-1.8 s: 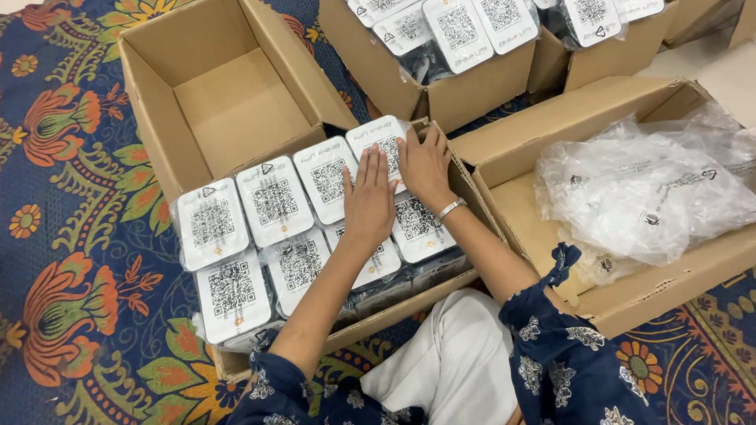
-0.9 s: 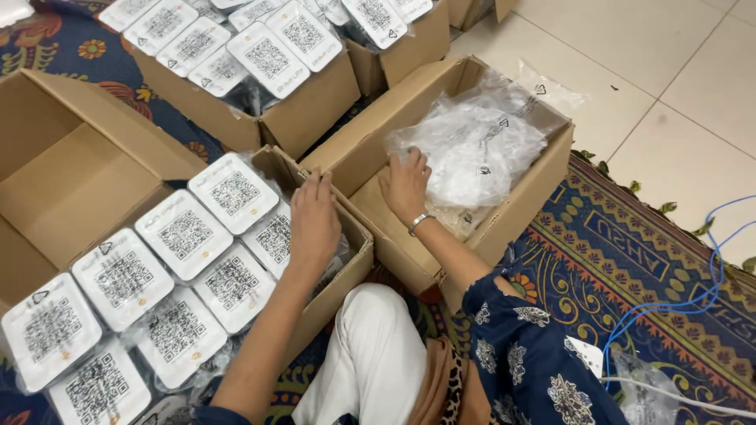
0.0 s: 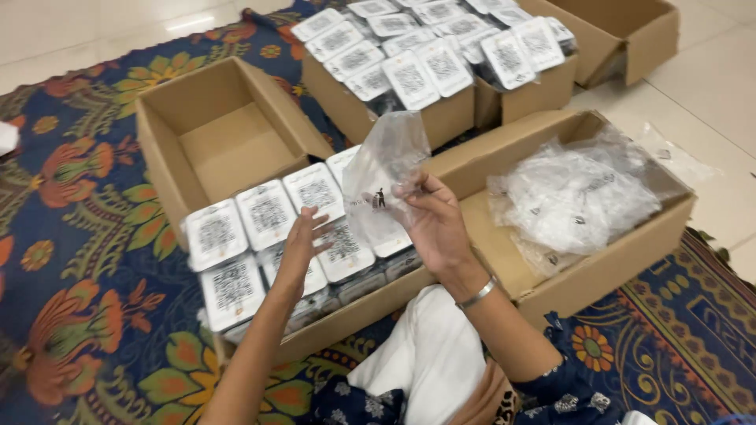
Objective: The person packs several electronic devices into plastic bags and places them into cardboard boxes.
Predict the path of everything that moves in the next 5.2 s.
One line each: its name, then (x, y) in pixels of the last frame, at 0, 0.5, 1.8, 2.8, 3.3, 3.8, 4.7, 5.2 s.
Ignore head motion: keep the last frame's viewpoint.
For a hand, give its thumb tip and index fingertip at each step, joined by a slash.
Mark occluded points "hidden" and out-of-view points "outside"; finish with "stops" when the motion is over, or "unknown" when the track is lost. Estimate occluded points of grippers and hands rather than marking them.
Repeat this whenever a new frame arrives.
clear plastic bag: (384, 171) (269, 270) (298, 303) (252, 315) (253, 300) (115, 335) outside outside
left hand: (303, 211)/(312, 204) (193, 271)/(218, 274) (250, 323)/(260, 324) (130, 293)/(133, 289) (109, 277)/(109, 273) (192, 352)/(128, 327) outside outside
right hand: (412, 198)/(412, 181) (344, 242)/(322, 231) (341, 235)/(335, 237) (319, 291)/(300, 246) (342, 264)/(335, 254) (189, 323)/(173, 270) outside outside

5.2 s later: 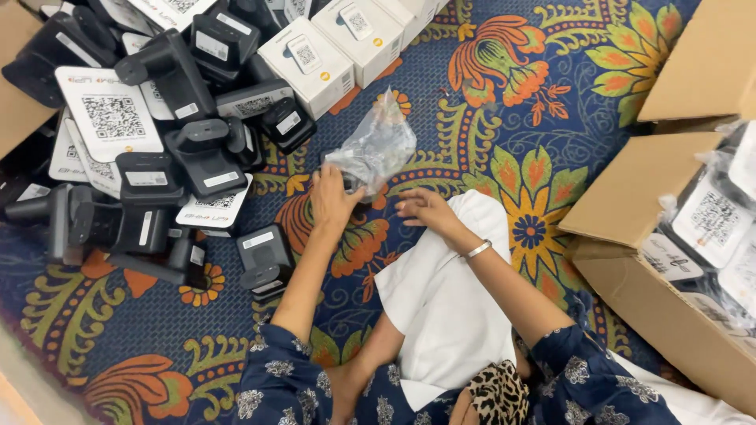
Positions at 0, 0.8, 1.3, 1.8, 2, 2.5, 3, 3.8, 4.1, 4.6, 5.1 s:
clear plastic bag: (376, 148) outside outside outside outside outside outside outside outside outside outside
black device with white QR code face: (350, 181) (631, 288) (743, 393) outside outside outside outside outside outside outside outside
left hand: (362, 190)/(338, 173) (688, 263)/(675, 253) outside outside outside outside outside outside outside outside outside
right hand: (404, 206)/(399, 196) (662, 313)/(649, 271) outside/(750, 416) outside outside outside outside outside outside outside outside

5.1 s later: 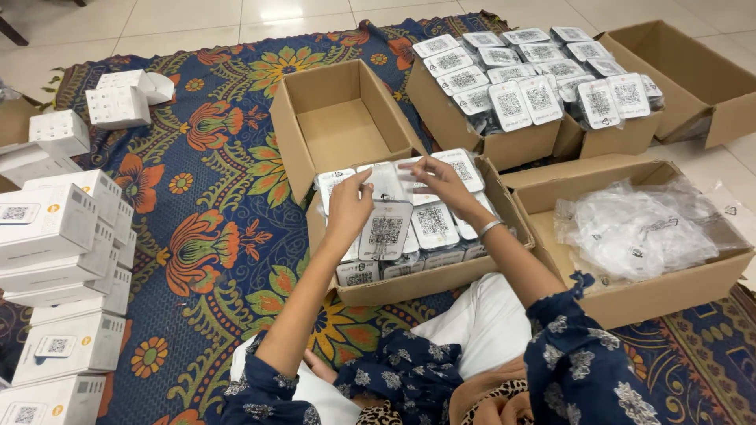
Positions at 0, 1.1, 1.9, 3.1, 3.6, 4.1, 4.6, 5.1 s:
clear plastic bag: (386, 220) (376, 231) (355, 243) (361, 245) stops
black device with white QR code face: (385, 230) (376, 231) (355, 243) (361, 245) stops
left hand: (369, 183)/(367, 166) (366, 203)/(347, 204) (346, 236)/(342, 214) (562, 234)/(571, 214) (540, 233)/(544, 218) (389, 163)/(386, 151) (371, 165)/(373, 165) (343, 171)/(348, 163)
right hand: (414, 171)/(408, 172) (387, 213)/(383, 219) (364, 231)/(363, 217) (573, 237)/(574, 232) (588, 228)/(582, 224) (408, 182)/(407, 176) (396, 181)/(397, 180) (401, 182)/(401, 179)

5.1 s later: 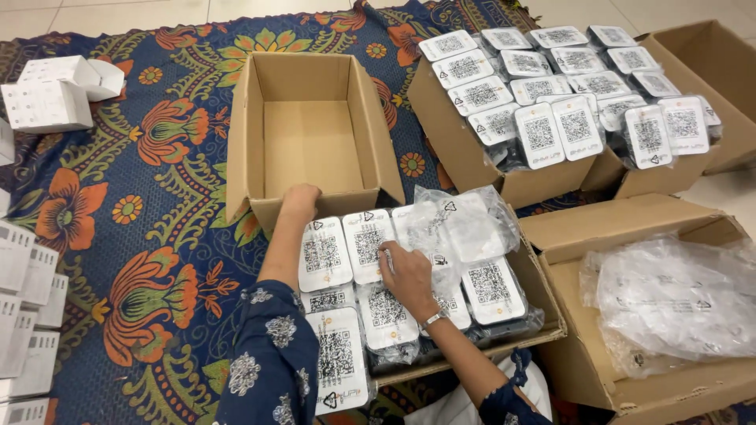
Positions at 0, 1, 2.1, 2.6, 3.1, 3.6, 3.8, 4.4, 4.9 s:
empty cardboard box: (310, 139) outside outside outside outside hidden hidden hidden hidden
cardboard box full of bagged devices: (423, 295) (423, 295) (423, 295) (423, 295) (423, 295) (423, 295) (423, 295) (423, 295) (379, 294)
clear plastic bag: (461, 230) (461, 230) (461, 230) (461, 230) (461, 230) (461, 230) (440, 234) (468, 257) (435, 251)
left hand: (311, 208)/(318, 197) outside outside outside (213, 347)/(201, 326) (427, 321)/(424, 280) (417, 310)/(425, 297) (456, 346)/(472, 323) (423, 336)/(428, 318)
right hand: (382, 253)/(382, 249) outside outside outside (220, 403)/(198, 358) (428, 354)/(437, 317) (507, 353)/(527, 324) (502, 355)/(522, 319) (471, 344)/(483, 319)

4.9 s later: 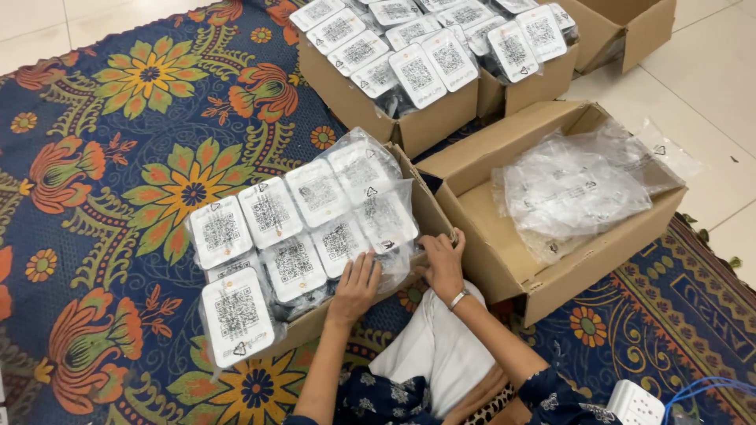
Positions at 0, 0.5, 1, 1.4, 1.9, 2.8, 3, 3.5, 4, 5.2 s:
cardboard box full of bagged devices: (317, 248) (239, 222) (241, 225) (245, 224) (241, 231) (242, 222) stops
cardboard box of plastic bags: (549, 207) (549, 207) (549, 207) (549, 207) (549, 207) (548, 207) (538, 202) (488, 175) (470, 187) (477, 180)
clear plastic bag: (366, 201) (267, 166) (259, 158) (275, 165) (264, 172) (406, 204) (396, 206) (367, 198) (398, 169) hidden
pile of clear plastic bags: (575, 189) (575, 189) (575, 189) (575, 189) (575, 189) (575, 189) (575, 189) (575, 189) (575, 189) (425, 190)
left hand: (374, 276)/(374, 260) (260, 212)/(262, 194) (266, 203)/(272, 190) (286, 223)/(284, 202) (269, 212)/(270, 201) (414, 235)/(404, 217) (407, 236)/(395, 220) (379, 228)/(365, 212) (415, 207)/(404, 192) (442, 237)/(426, 206)
right hand: (416, 270)/(419, 244) (326, 249)/(330, 227) (326, 243)/(329, 215) (330, 242)/(333, 209) (335, 244)/(334, 213) (480, 254)/(487, 245) (461, 232)/(467, 223) (392, 190)/(401, 189) (411, 222)/(410, 222) (439, 233)/(441, 233)

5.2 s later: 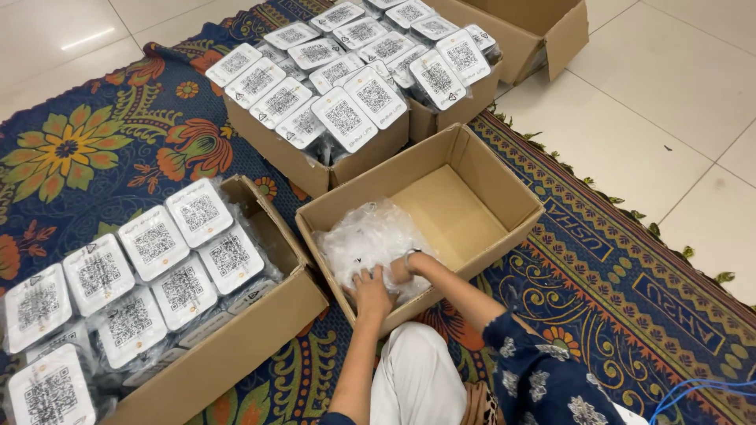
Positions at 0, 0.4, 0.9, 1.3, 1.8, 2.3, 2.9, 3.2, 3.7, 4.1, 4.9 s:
cardboard box full of bagged devices: (159, 309) (159, 309) (159, 309) (159, 309) (167, 293) (157, 320) (107, 393) stops
pile of clear plastic bags: (372, 242) (368, 247) (373, 254) (369, 286) (360, 274) (360, 274) (355, 284) (320, 397) stops
clear plastic bag: hidden hidden hidden hidden hidden hidden hidden (337, 282) outside outside outside
left hand: (398, 294)/(376, 262) (394, 300)/(369, 268) (397, 311)/(372, 271) (206, 378)/(156, 348) (174, 363)/(165, 346) (187, 360)/(167, 344) (316, 324)/(293, 301) (292, 359)/(266, 338) outside outside outside
right hand: (398, 281)/(401, 280) (394, 283)/(376, 248) (403, 282)/(394, 265) (333, 275)/(330, 248) (234, 327)/(184, 320) (242, 328)/(187, 316) (357, 256)/(380, 232) (352, 272)/(354, 266) outside (270, 394)/(277, 389) (261, 406)/(253, 399)

